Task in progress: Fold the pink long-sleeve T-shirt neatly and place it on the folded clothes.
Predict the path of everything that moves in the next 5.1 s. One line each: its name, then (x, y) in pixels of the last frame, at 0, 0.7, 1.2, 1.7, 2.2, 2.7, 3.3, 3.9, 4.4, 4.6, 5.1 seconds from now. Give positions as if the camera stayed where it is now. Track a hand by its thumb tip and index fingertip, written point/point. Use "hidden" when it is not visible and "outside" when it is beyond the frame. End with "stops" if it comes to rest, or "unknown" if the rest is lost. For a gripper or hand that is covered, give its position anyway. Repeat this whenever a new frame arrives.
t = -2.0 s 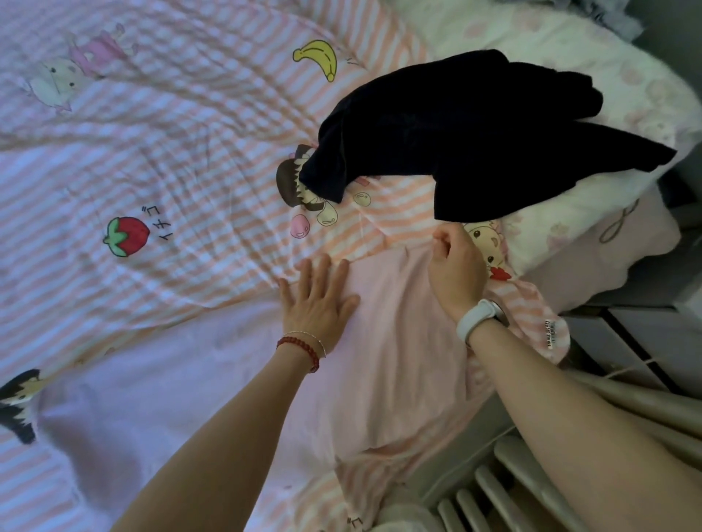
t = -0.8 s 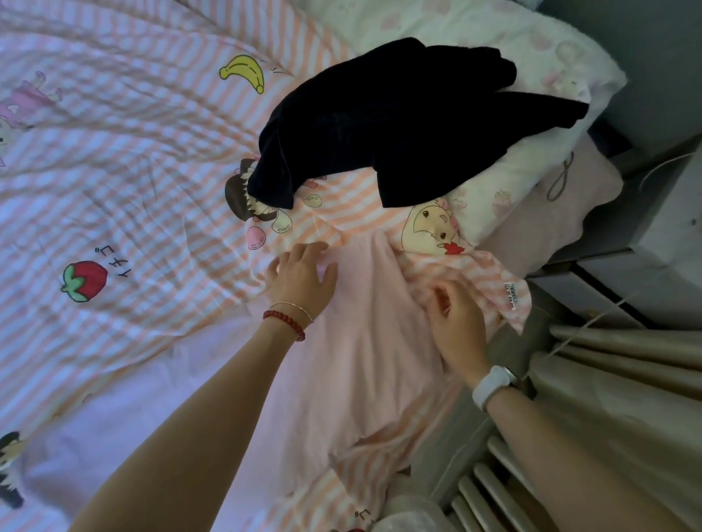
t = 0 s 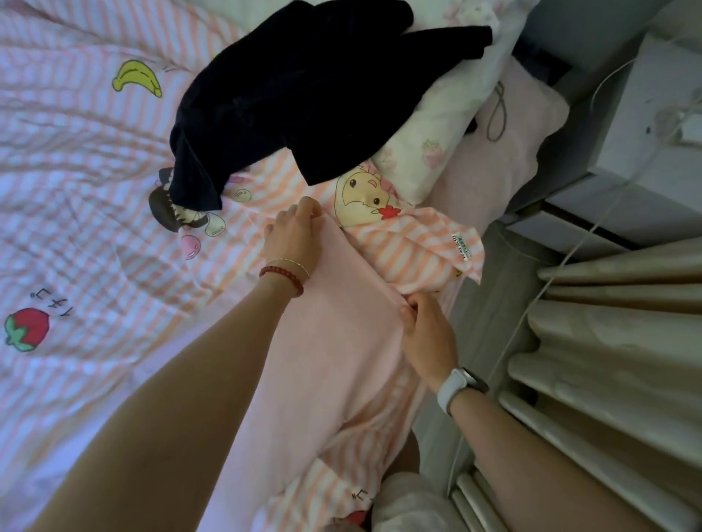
pink long-sleeve T-shirt: (269, 406) (210, 397) (141, 476) (127, 497) (147, 493) (137, 526) (133, 515) (160, 479) (152, 484) (164, 473) (154, 491)
left hand: (312, 218)/(317, 216) (342, 345)/(319, 298) (208, 382)/(203, 363) outside outside outside outside (114, 478)/(74, 462) (133, 507)/(91, 495) (154, 516)/(110, 506) (126, 467)/(85, 445)
right hand: (404, 304)/(407, 305) (371, 323)/(380, 328) (295, 363)/(291, 343) outside (58, 453)/(42, 429) outside (11, 483)/(42, 465) (152, 436)/(118, 425) (169, 437)/(137, 414) (249, 474)/(232, 448) (269, 459)/(260, 460)

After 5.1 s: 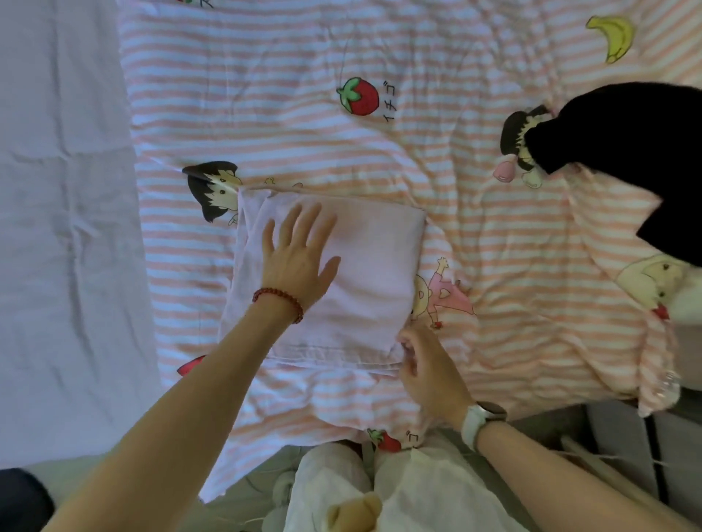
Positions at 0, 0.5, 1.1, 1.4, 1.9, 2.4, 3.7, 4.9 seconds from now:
pink long-sleeve T-shirt: (327, 285) (339, 285) (343, 285) (333, 280) (336, 284) (306, 307) outside outside
left hand: (335, 253)/(328, 212) (404, 212)/(404, 207) (399, 215)/(404, 184) (310, 290)/(305, 250) (275, 251)/(235, 228) (221, 293)/(199, 284) outside outside
right hand: (404, 352)/(398, 346) (404, 347)/(407, 355) (440, 352)/(442, 349) (375, 317)/(368, 286) (395, 271)/(411, 263) (371, 276)/(382, 242) outside outside

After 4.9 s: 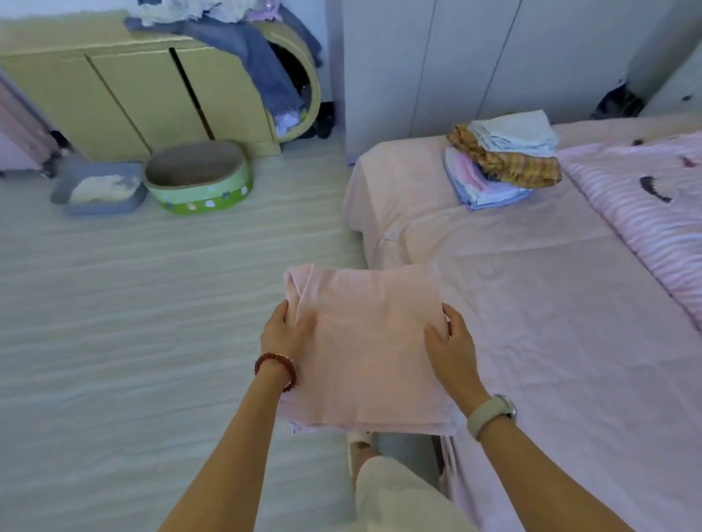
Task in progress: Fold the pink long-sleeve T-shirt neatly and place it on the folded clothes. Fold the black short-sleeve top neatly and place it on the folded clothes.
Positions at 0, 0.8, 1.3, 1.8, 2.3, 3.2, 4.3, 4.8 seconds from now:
pink long-sleeve T-shirt: (367, 349) (428, 86) (523, 71) (517, 101) (506, 116) (530, 47) hidden hidden
left hand: (314, 308)/(305, 318) (422, 59)/(423, 61) (520, 67)/(510, 60) (509, 102)/(517, 90) (508, 127)/(523, 121) (642, 121)/(674, 126) outside unknown
right hand: (427, 322)/(437, 300) (474, 118)/(491, 113) (554, 112)/(569, 114) (538, 137)/(560, 135) (517, 132)/(531, 130) (597, 201)/(615, 211) outside unknown

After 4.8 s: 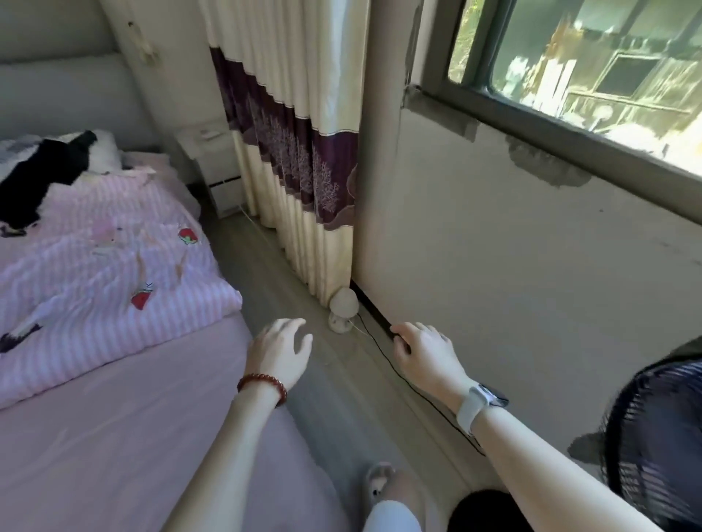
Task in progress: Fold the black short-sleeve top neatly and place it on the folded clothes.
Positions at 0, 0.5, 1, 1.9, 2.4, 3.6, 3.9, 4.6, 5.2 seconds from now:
black short-sleeve top: (42, 176) (42, 176) (42, 176) (42, 176) (47, 166) (62, 227) (69, 234) (61, 220) (79, 230)
left hand: (306, 331)/(302, 317) (182, 192)/(179, 188) (96, 151)/(89, 153) (58, 162)/(29, 164) (49, 167)/(49, 164) (95, 257)/(94, 270) (71, 273)/(77, 282) (46, 241)/(39, 256) (54, 239)/(47, 249)
right hand: (401, 336)/(391, 328) (266, 185)/(261, 188) (170, 133)/(163, 133) (67, 136)/(55, 133) (57, 148)/(56, 153) (59, 207)/(59, 216) (17, 251)/(23, 261) (59, 219)/(53, 231) (71, 218)/(58, 227)

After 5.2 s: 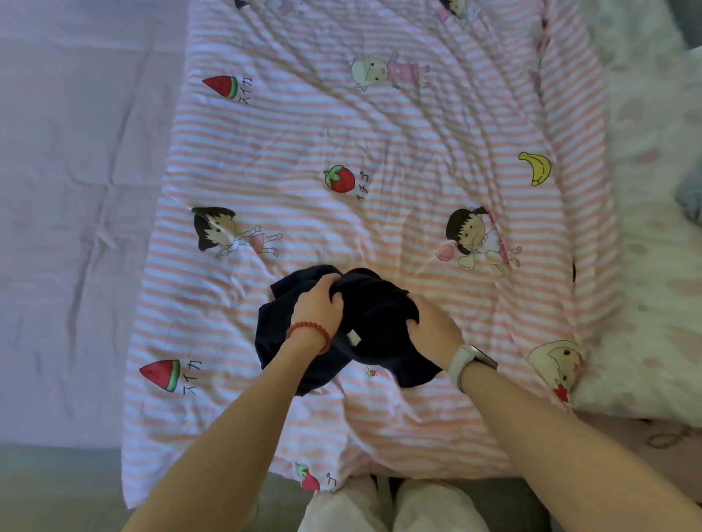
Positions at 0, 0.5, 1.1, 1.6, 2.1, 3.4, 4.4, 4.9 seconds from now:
black short-sleeve top: (356, 324) (385, 33) (398, 222) (396, 234) (399, 231) (404, 237) (389, 232) (384, 228)
left hand: (335, 289)/(336, 274) outside (320, 283)/(319, 281) (331, 271)/(317, 278) (333, 299)/(340, 299) (436, 296)/(433, 266) (285, 243)/(288, 251) (291, 257)/(285, 238)
right hand: (405, 314)/(405, 288) outside (467, 286)/(470, 263) (459, 297)/(474, 296) (438, 310)/(440, 298) (532, 292)/(527, 293) (398, 309)/(397, 285) (369, 256)/(362, 248)

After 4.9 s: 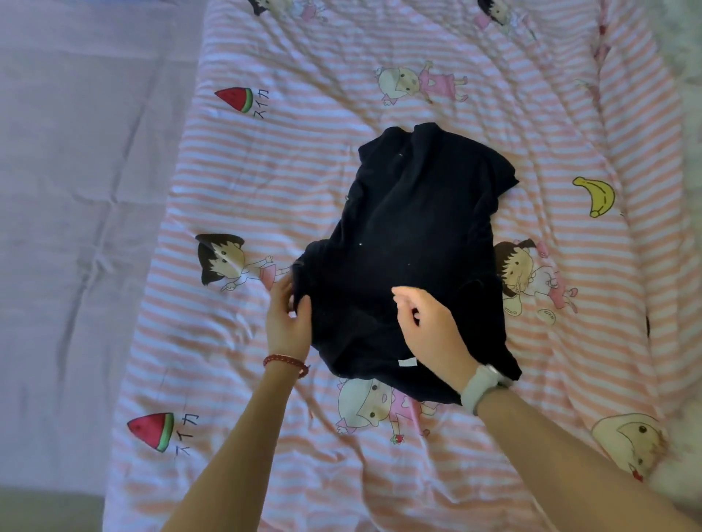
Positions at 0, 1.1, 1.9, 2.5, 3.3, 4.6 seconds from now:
black short-sleeve top: (415, 263) (422, 273) (422, 261) (425, 280) (416, 320) (416, 325)
left hand: (306, 298)/(300, 275) (349, 188)/(345, 198) (364, 139)/(359, 138) (361, 192)/(366, 182) (307, 366)/(319, 353) (319, 230)/(313, 236)
right hand: (400, 302)/(390, 290) (484, 186)/(482, 186) (512, 158)/(510, 160) (517, 205)/(517, 193) (513, 402)/(502, 390) (553, 275)/(544, 275)

